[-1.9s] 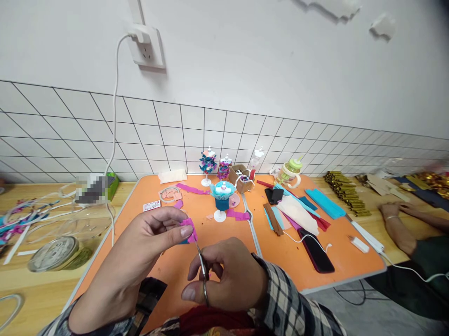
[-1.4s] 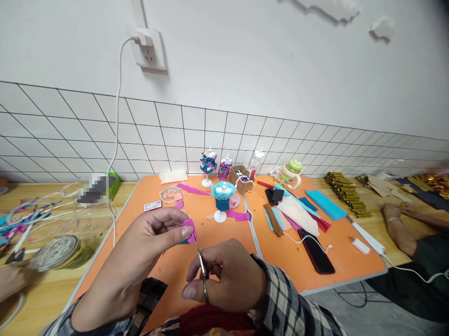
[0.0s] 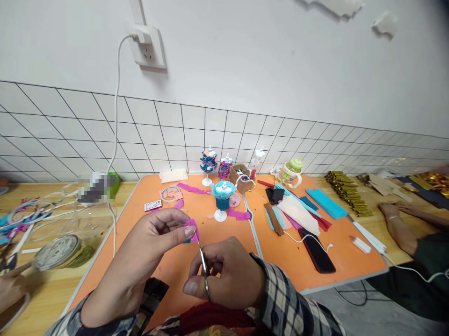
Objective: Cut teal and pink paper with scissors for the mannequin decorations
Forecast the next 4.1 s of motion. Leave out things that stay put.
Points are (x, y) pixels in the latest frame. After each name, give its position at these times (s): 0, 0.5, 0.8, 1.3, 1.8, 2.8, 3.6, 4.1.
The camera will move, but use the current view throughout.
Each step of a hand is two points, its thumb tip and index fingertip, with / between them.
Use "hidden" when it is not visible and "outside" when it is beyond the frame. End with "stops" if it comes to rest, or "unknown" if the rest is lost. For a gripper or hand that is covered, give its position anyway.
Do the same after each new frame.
small metal scissors: (203, 258) (203, 258) (203, 257) (205, 258) (204, 259) (226, 226) (216, 247) (206, 256)
small folded pink paper piece: (192, 230) (193, 230) (192, 229) (193, 231) (192, 233) (202, 226) (187, 225) (193, 232)
left hand: (198, 230)/(192, 226) (200, 232)/(193, 227) (200, 232)/(192, 222) (201, 227)/(194, 200) (199, 231)/(192, 205) (202, 225)/(197, 210) (190, 222)/(188, 227) (200, 225)/(198, 234)
right hand: (176, 297)/(190, 286) (178, 296)/(185, 280) (179, 293)/(185, 276) (177, 296)/(186, 282) (178, 297)/(188, 284) (211, 232)/(206, 217) (199, 270)/(207, 260) (191, 292)/(189, 268)

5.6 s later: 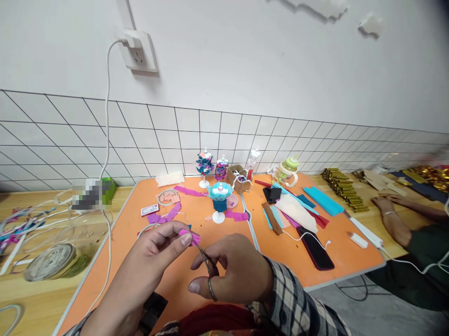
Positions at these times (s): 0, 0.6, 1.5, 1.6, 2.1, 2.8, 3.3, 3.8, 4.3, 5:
small metal scissors: (206, 259) (207, 258) (204, 255) (203, 254) (203, 251) (200, 251) (201, 251) (201, 250) (201, 250) (227, 226)
small folded pink paper piece: (191, 236) (191, 237) (191, 232) (191, 232) (190, 232) (191, 232) (192, 230) (192, 230) (193, 231) (199, 232)
left hand: (194, 232)/(193, 239) (193, 234)/(193, 239) (192, 228)/(192, 232) (191, 228)/(192, 232) (192, 229)/(193, 232) (193, 229)/(192, 234) (193, 228)/(193, 231) (194, 228)/(194, 232) (197, 230)/(195, 233) (201, 230)/(200, 230)
right hand: (187, 293)/(190, 272) (191, 291)/(188, 267) (187, 280)/(187, 264) (186, 279)/(187, 262) (186, 276)/(187, 262) (177, 275)/(194, 268) (173, 275)/(192, 265) (173, 276)/(193, 265) (172, 276)/(198, 265) (203, 235)/(211, 227)

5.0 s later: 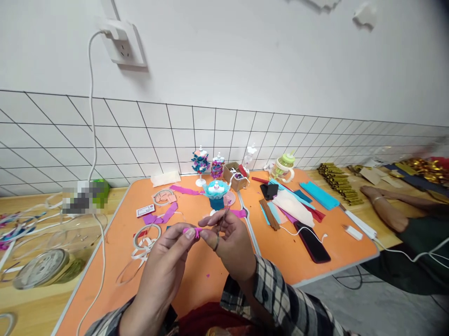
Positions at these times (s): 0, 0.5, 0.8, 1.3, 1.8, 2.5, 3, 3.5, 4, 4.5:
small metal scissors: (222, 225) (224, 227) (220, 229) (221, 232) (214, 245) (203, 262) (229, 273) (223, 225) (213, 225) (203, 260)
small folded pink paper piece: (193, 232) (191, 229) (193, 229) (198, 233) (179, 226) (190, 239) (191, 244) (198, 236) (197, 234) (184, 233)
left hand: (195, 230)/(194, 230) (192, 227)/(192, 227) (192, 228)/(191, 228) (199, 232)/(197, 236) (179, 222)/(177, 225) (195, 235)/(190, 243) (195, 239)/(190, 248) (191, 238)/(196, 229) (197, 238)/(200, 235) (185, 233)/(182, 231)
right hand: (198, 235)/(206, 227) (205, 230)/(211, 227) (199, 237)/(210, 232) (203, 237)/(217, 235) (191, 268)/(199, 253) (181, 317)/(186, 282) (215, 309)/(208, 290) (201, 238)/(200, 227) (201, 238)/(202, 237) (174, 305)/(187, 265)

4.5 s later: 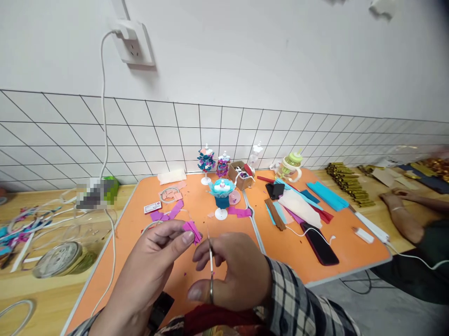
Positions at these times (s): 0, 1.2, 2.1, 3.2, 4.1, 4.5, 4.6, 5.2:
small folded pink paper piece: (193, 231) (199, 236) (197, 234) (199, 241) (199, 237) stops
left hand: (194, 231)/(190, 228) (202, 237)/(199, 237) (200, 235)/(197, 235) (203, 239)/(199, 249) (201, 235)/(197, 243) stops
right hand: (183, 300)/(195, 262) (186, 305)/(203, 284) (177, 306)/(197, 275) (179, 308)/(192, 267) (181, 308)/(192, 270) (178, 303)/(192, 271) (177, 300)/(191, 270) (173, 302)/(187, 277)

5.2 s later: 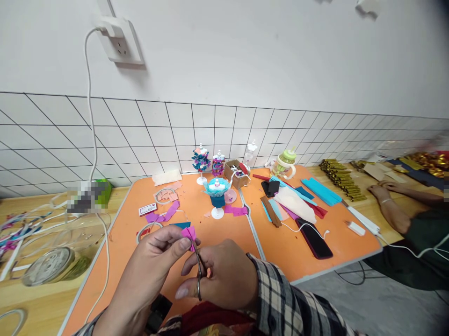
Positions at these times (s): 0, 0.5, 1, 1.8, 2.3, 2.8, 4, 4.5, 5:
small metal scissors: (199, 259) (199, 260) (201, 261) (220, 227) (219, 230) (201, 262) (200, 250) stops
left hand: (191, 236)/(190, 243) (193, 238)/(189, 245) (189, 234)/(186, 237) (199, 237)/(196, 236) (192, 232)/(189, 232) (191, 236)/(187, 235) (191, 232)/(189, 234) (194, 233)/(191, 233) (195, 237)/(192, 236)
right hand: (166, 302)/(180, 277) (164, 303)/(180, 280) (170, 312)/(182, 275) (197, 239)/(201, 236) (192, 251)/(197, 238) (179, 305)/(188, 274) (174, 287)/(191, 273) (175, 287)/(191, 272) (173, 292)/(193, 277)

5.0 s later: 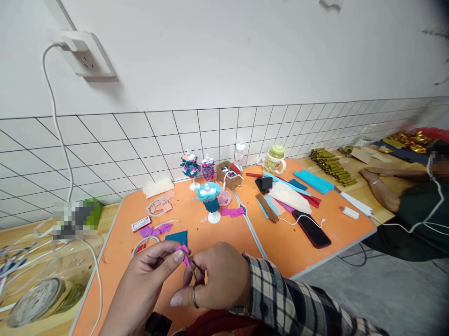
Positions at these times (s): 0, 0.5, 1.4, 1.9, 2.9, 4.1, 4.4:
small folded pink paper piece: (184, 254) (184, 258) (182, 259) (181, 263) (182, 264) (179, 266) (179, 267)
left hand: (184, 250)/(183, 249) (185, 253)/(183, 254) (183, 256)/(181, 255) (182, 259)/(179, 259) (183, 258)/(182, 262) (182, 260)/(181, 266) (182, 261)/(181, 267)
right hand: (166, 312)/(188, 291) (169, 314)/(189, 297) (164, 322)/(184, 293) (165, 324)/(187, 299) (161, 329)/(186, 302) stops

